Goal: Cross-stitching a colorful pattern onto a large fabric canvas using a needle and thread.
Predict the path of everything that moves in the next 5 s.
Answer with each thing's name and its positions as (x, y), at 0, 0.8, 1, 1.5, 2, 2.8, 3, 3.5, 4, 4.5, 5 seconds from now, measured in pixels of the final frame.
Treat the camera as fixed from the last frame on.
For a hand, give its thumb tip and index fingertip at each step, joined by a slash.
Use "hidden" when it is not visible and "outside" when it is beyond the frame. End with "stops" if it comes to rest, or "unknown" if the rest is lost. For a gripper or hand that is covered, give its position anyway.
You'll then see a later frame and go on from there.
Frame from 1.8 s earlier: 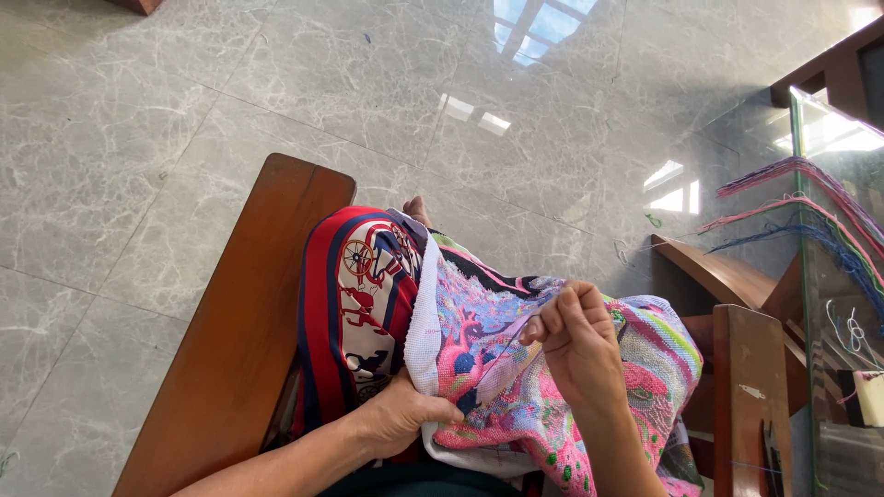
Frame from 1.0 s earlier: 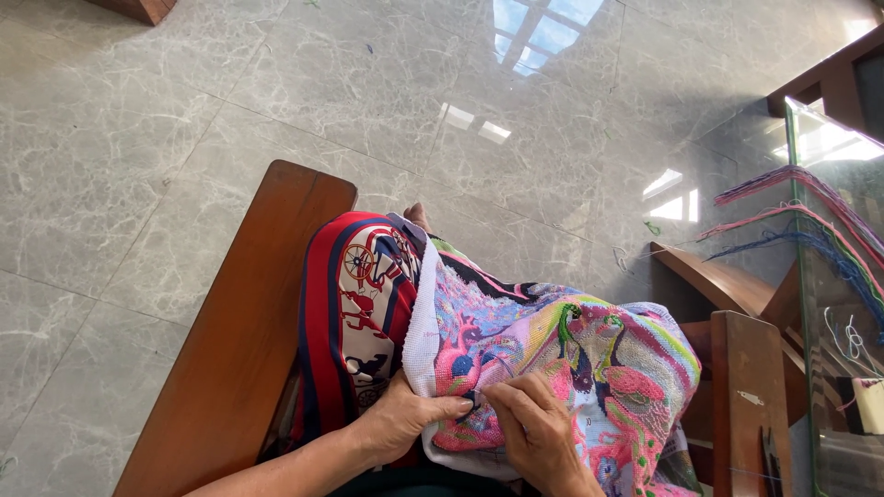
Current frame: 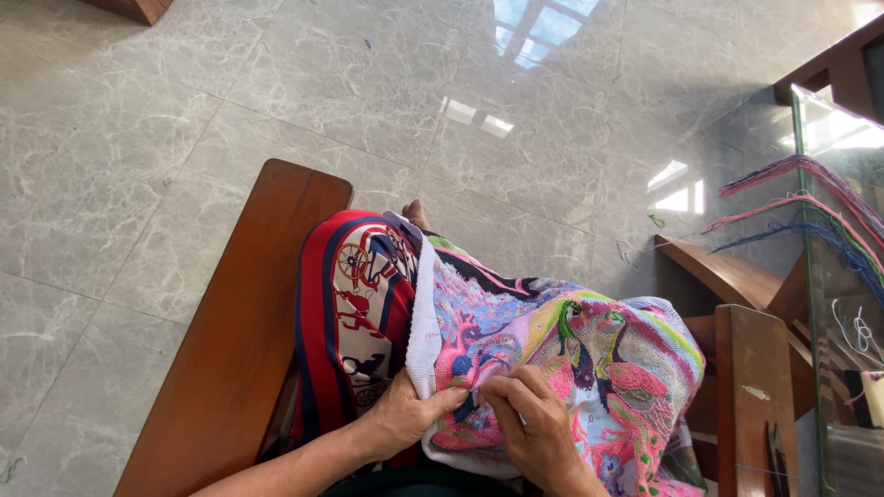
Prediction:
left hand: (468, 389)/(470, 363) (470, 390)/(474, 364) (469, 390)/(471, 358) (479, 414)/(479, 362) (473, 412)/(470, 364) (475, 415)/(479, 375) (475, 415)/(477, 376) (475, 415)/(476, 376) (472, 398)/(478, 369) (473, 400)/(479, 373) (476, 409)/(477, 356)
right hand: (488, 392)/(482, 389) (493, 393)/(482, 388) (487, 395)/(483, 390) (488, 401)/(489, 392) (459, 492)/(464, 492) (500, 404)/(491, 392) (500, 404)/(491, 392) (505, 406)/(489, 394) (494, 397)/(489, 390) (498, 398)/(485, 396) (500, 393)/(492, 394)

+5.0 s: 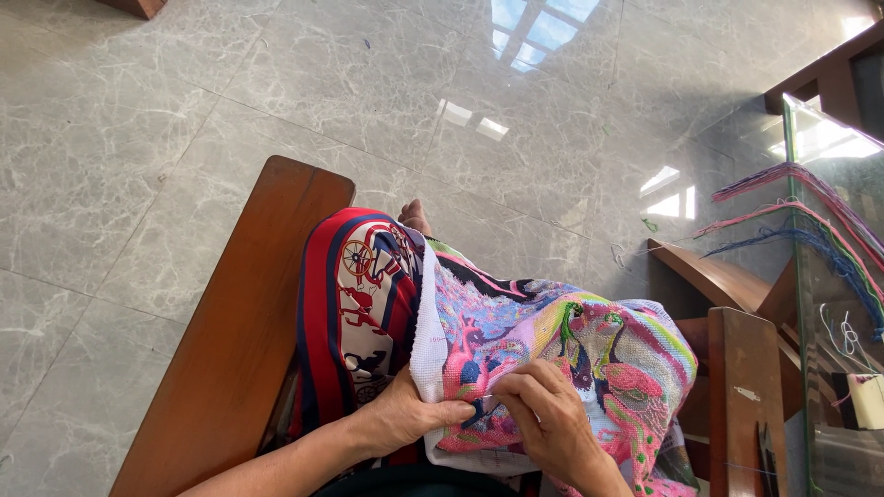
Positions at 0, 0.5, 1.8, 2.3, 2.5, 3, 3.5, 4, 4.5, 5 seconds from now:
needle with blue thread: (485, 396) (481, 398) (481, 400) (479, 399) (478, 399) (485, 401) (469, 398) (472, 338) (502, 388) (479, 396)
left hand: (477, 406)/(477, 354) (476, 403)/(475, 355) (474, 400)/(479, 366) (474, 402)/(477, 363) (474, 401)/(481, 370) (478, 402)/(484, 375) (473, 425)/(483, 374) (469, 425)/(477, 364) (472, 420)/(477, 364) (478, 409)/(478, 363)
right hand: (500, 391)/(493, 392) (499, 397)/(492, 394) (503, 400)/(486, 393) (503, 402)/(486, 395) (501, 400)/(486, 394) (502, 401)/(493, 392) (482, 400)/(471, 395) (478, 338)/(485, 357) (514, 392)/(505, 396) (497, 403)/(489, 396)

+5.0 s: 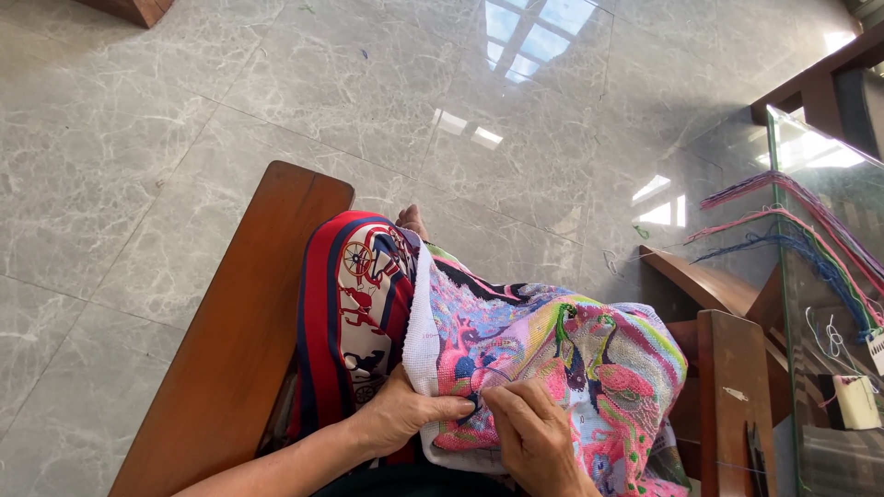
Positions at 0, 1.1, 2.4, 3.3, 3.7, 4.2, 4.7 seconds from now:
needle with blue thread: (477, 393) (475, 394) (480, 392) (475, 394) (458, 414) (447, 443) (486, 401)
left hand: (475, 406)/(475, 363) (469, 396)/(471, 362) (472, 393)/(477, 374) (470, 424)/(480, 359) (478, 423)/(482, 372) (481, 411)/(475, 371) (479, 408)/(478, 368)
right hand: (493, 400)/(486, 393) (486, 396)/(483, 388) (491, 387)/(489, 394) (494, 392)/(491, 386) (460, 418)/(463, 415) (417, 492)/outside (497, 408)/(495, 395)

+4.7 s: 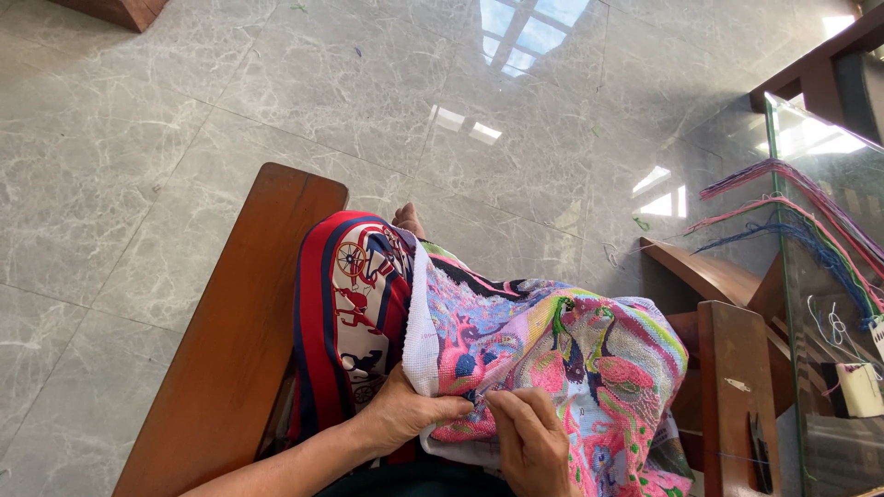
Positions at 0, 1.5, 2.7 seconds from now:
left hand: (475, 406)/(474, 366) (497, 361)/(493, 321) (462, 391)/(459, 358)
right hand: (494, 406)/(491, 393) (483, 419)/(520, 452) (364, 354)/(365, 355)

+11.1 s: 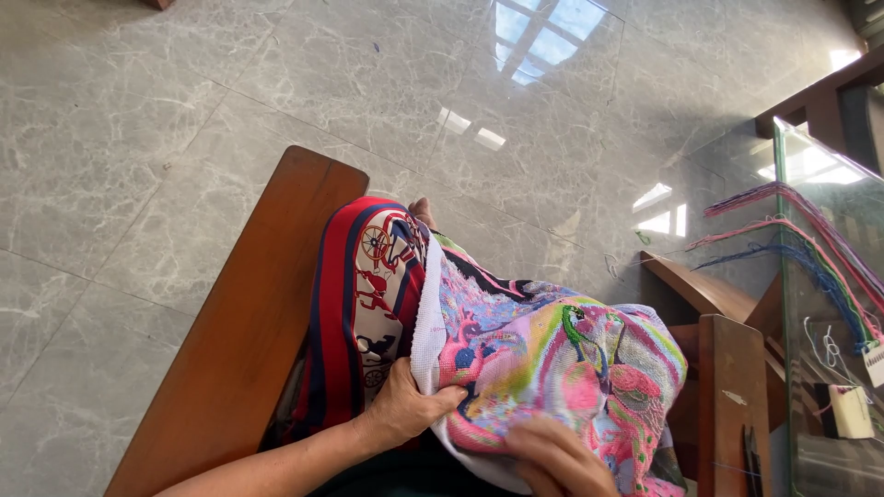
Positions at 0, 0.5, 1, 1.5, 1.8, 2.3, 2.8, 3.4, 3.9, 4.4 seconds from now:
needle with blue thread: hidden (461, 392) (469, 401) (475, 407) (460, 395) (463, 393) (463, 390) stops
left hand: (464, 390)/(454, 391) (464, 394)/(434, 400) (454, 395)/(461, 365) (450, 398)/(458, 379) (449, 398)/(454, 387) (451, 399)/(460, 382) (452, 397)/(460, 384) (461, 394)/(457, 376) (466, 392)/(464, 359) (463, 391)/(463, 371)
right hand: (504, 447)/(491, 418) (477, 392)/(468, 384) (424, 407)/(425, 412) (483, 420)/(483, 420) (471, 401)/(469, 388) (470, 398)/(470, 387) (473, 393)/(468, 389) (474, 390)/(472, 382) (484, 400)/(478, 387) (479, 398)/(475, 383)

